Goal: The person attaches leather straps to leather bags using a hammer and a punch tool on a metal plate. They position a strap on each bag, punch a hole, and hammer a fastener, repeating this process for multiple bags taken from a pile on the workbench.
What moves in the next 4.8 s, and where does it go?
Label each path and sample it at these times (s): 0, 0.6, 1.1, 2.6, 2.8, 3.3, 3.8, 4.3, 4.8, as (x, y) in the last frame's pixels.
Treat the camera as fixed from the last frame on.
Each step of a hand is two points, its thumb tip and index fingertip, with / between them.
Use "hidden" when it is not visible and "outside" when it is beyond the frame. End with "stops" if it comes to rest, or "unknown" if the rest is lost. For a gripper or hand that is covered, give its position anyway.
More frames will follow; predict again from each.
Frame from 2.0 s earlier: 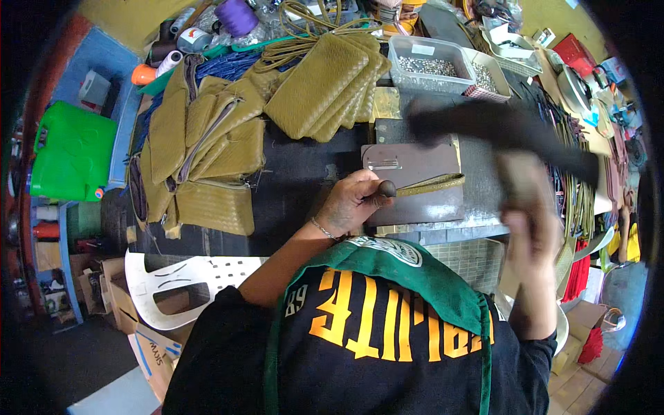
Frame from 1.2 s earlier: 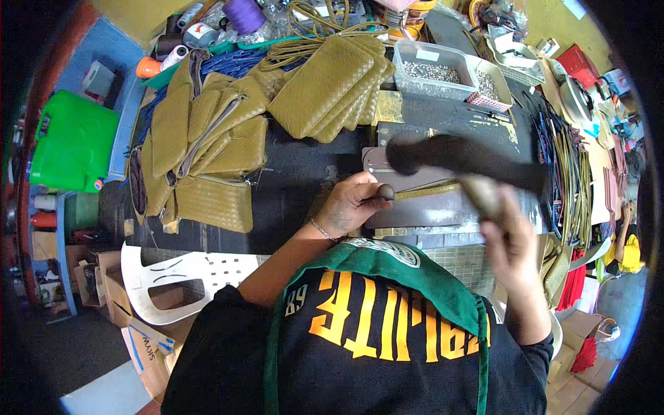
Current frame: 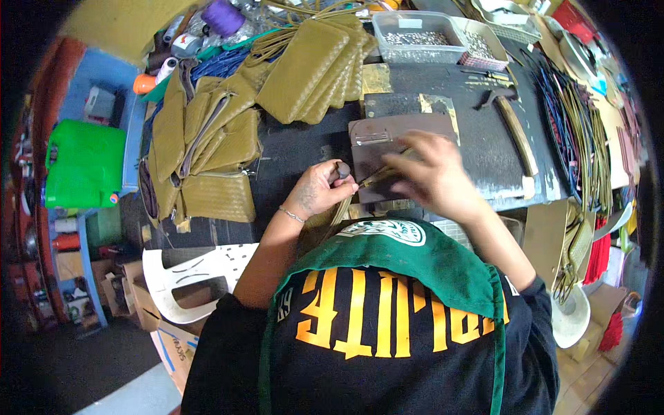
metal punch tool: (341, 171) (331, 173) (342, 173) (289, 179) (306, 187) (319, 190) (320, 188) (302, 178) (281, 134)
olive leather pouch with strap: (340, 211) (336, 220) (343, 223) (315, 218) (318, 225) (320, 227) (323, 229) (326, 223) (351, 172)
left hand: (354, 188)/(349, 186) (355, 189)/(337, 190) (361, 193)/(346, 196) (321, 175)/(308, 190) (329, 179)/(322, 186) (336, 181)/(328, 183) (340, 182)/(332, 182) (330, 181)/(328, 184) (330, 153)/(345, 145)
right hand: (414, 176)/(405, 150) (388, 195)/(378, 175) (387, 205)/(378, 190) (337, 133)/(326, 144) (329, 163)/(329, 153) (347, 154)/(337, 148) (352, 157)/(344, 143) (344, 187)/(340, 181) (367, 208)/(364, 185)

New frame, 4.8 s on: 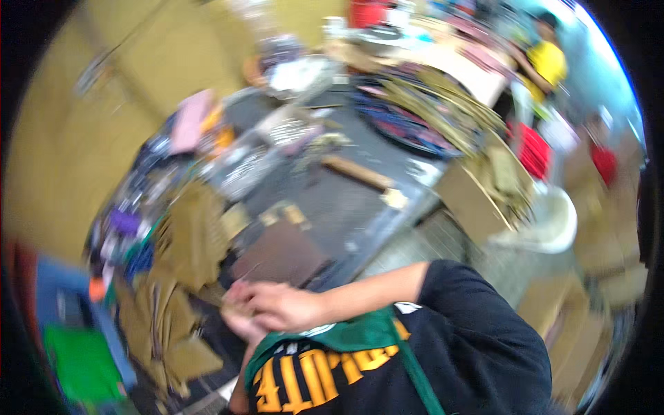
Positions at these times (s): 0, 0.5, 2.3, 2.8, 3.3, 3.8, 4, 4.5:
metal punch tool: (196, 300) (177, 280) (219, 307) (261, 308) (268, 307) (265, 303) (263, 301) (264, 296)
olive leather pouch with strap: (237, 306) (478, 186) hidden hidden hidden hidden hidden hidden
olive leather pouch with strap: (192, 233) (192, 233) (242, 307) (223, 330) (233, 337) (220, 319) stops
left hand: (227, 298)/(235, 286) (183, 267)/(184, 265) (223, 314)/(214, 312) (251, 311)/(250, 305) (258, 309)/(255, 305) (253, 307)/(251, 300) (255, 303)/(254, 296) (256, 301)/(255, 290)
right hand: (259, 322)/(248, 310) (545, 192)/(537, 188) (245, 298)/(247, 297) (267, 285)/(254, 278) (277, 283)/(264, 278) (277, 282)/(265, 279) (274, 281)/(265, 278) (272, 284)/(259, 278)

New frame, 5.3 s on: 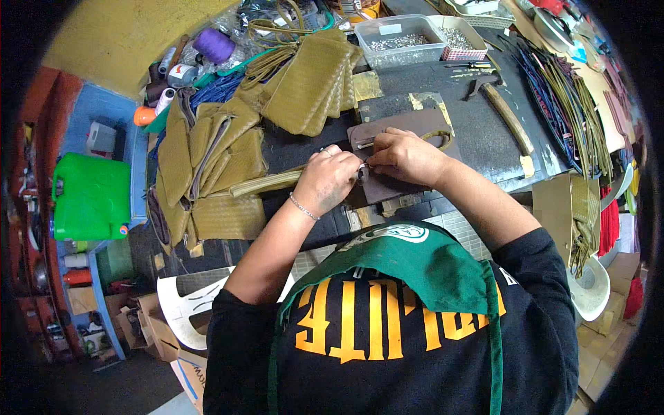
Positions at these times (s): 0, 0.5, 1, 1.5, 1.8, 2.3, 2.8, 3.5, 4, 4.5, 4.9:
metal punch tool: (360, 174) (352, 185) (307, 179) (365, 170) (366, 172) (365, 181) (364, 181) (345, 148) (366, 166) stops
olive leather pouch with strap: (275, 182) (258, 192) (319, 186) (351, 202) (351, 198) (439, 133) (438, 131) (348, 189) (437, 131) (440, 132) (408, 147)
left hand: (349, 176)/(355, 167) (329, 183)/(332, 182) (293, 207)/(287, 187) (369, 179)/(367, 169) (369, 179)/(366, 169) (368, 185)/(368, 175) (366, 185)/(367, 173) (355, 156)/(360, 150) (380, 174)/(378, 165) stops
right hand: (380, 169)/(375, 161) (383, 171)/(377, 164) (388, 171)/(382, 163) (393, 178)/(384, 170) (393, 177)/(383, 170) (395, 177)/(386, 170) (393, 176)/(389, 170) (388, 175)/(388, 172) (389, 176)/(386, 169) (390, 175)/(385, 166) (494, 117)/(503, 96)

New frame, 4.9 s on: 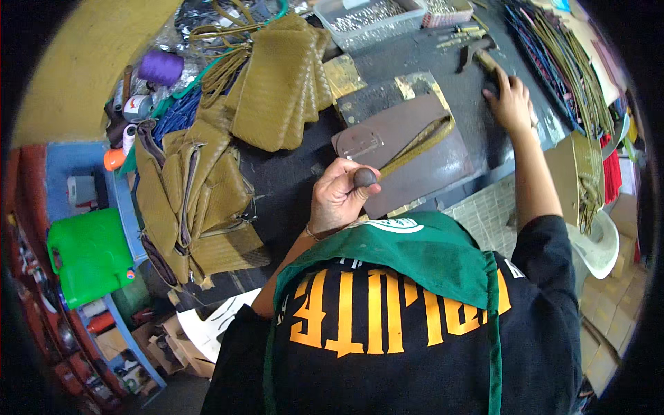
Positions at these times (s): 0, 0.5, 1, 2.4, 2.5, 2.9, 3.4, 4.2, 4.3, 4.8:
wooden-handled hammer: (494, 68) (528, 39) hidden (491, 63) (487, 79) (480, 82) (491, 93) stops
metal punch tool: (363, 178) (375, 175) (380, 172) (320, 172) (333, 166) (323, 177) (319, 202) (341, 188) (346, 186) (371, 194)
olive leather pouch with strap: (405, 154) (405, 154) (405, 154) (405, 154) (378, 177) (338, 230) (344, 248) (368, 242) (373, 240) (399, 233)
left hand: (382, 188)/(376, 178) (383, 187)/(378, 182) (387, 186)/(378, 177) (331, 171)/(335, 167) (341, 173)/(336, 170) (349, 187)/(338, 185) (352, 202)/(337, 207) (372, 193)/(360, 192) (374, 192)/(363, 192) (395, 202)/(387, 200)
right hand: (489, 87)/(496, 63) (529, 74)/(518, 47) unknown

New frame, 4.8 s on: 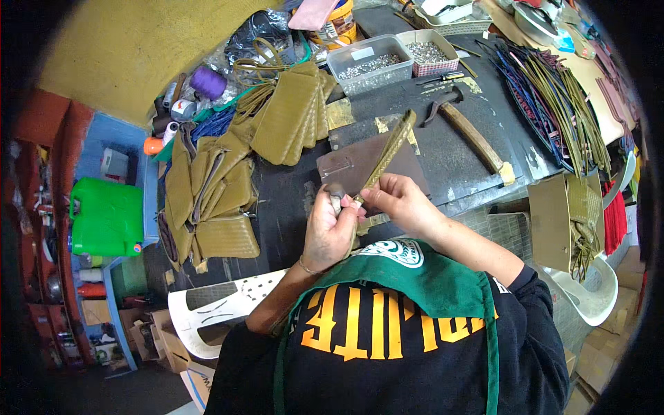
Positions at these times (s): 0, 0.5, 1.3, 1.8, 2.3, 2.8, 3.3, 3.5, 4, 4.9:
wooden-handled hammer: (465, 131) (465, 131) (465, 131) (465, 131) (465, 131) (465, 131) (461, 82) (427, 95) (466, 102) (480, 133)
metal punch tool: (334, 194) (353, 194) (321, 184) (324, 185) (338, 183) (335, 186) (343, 185) (344, 185) (308, 180) (337, 225)
olive leather pouch with strap: (355, 230) (369, 245) (314, 259) (316, 253) (313, 254) (309, 252) (315, 263) (315, 263) (315, 263) (372, 206)
left hand: (353, 204)/(345, 200) (374, 204)/(365, 202) (336, 199)/(323, 190) (337, 194)/(327, 185) (346, 191)/(345, 183) (347, 195)/(344, 186) (348, 196)/(346, 188) (349, 195)/(348, 187) (329, 188)/(329, 182) (359, 221)/(348, 215)
right hand: (365, 186)/(364, 199) (402, 173)/(394, 187) (403, 174)/(412, 167) (409, 173)/(415, 165) (408, 175)/(415, 167) (425, 147)/(434, 139) (458, 95)/(458, 78) (419, 141)/(416, 86) (474, 116)/(465, 88) (387, 190)/(375, 185)

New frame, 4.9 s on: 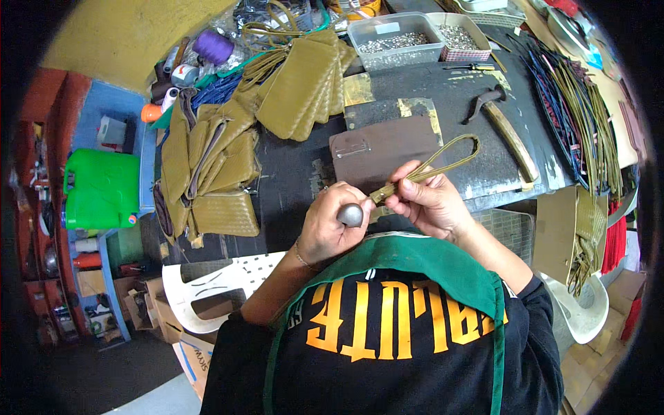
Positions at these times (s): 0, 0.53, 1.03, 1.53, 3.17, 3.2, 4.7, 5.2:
metal punch tool: (351, 215) (420, 211) (494, 184) (413, 109) (276, 141) (278, 158) (327, 195) (336, 208)
olive leather pouch with strap: (386, 193) (439, 190) (482, 194) (584, 227) hidden hidden hidden hidden
olive leather pouch with strap: (293, 87) (293, 87) (293, 87) (293, 87) (281, 188) (285, 202) (316, 210) (268, 242)
left hand: (375, 213)/(365, 206) (450, 204)/(441, 206) (501, 199)/(500, 190) (438, 119)/(436, 108) (279, 168)/(295, 145) (278, 180)/(283, 158) (307, 203)/(309, 199) (313, 214)/(314, 210)
right hand: (411, 183)/(398, 175) (471, 202)/(461, 186) (515, 238)/(515, 221) (598, 281)/(601, 275) (336, 119)/(256, 81) (338, 142)/(262, 106) (405, 167)/(380, 160) (407, 185)/(375, 171)

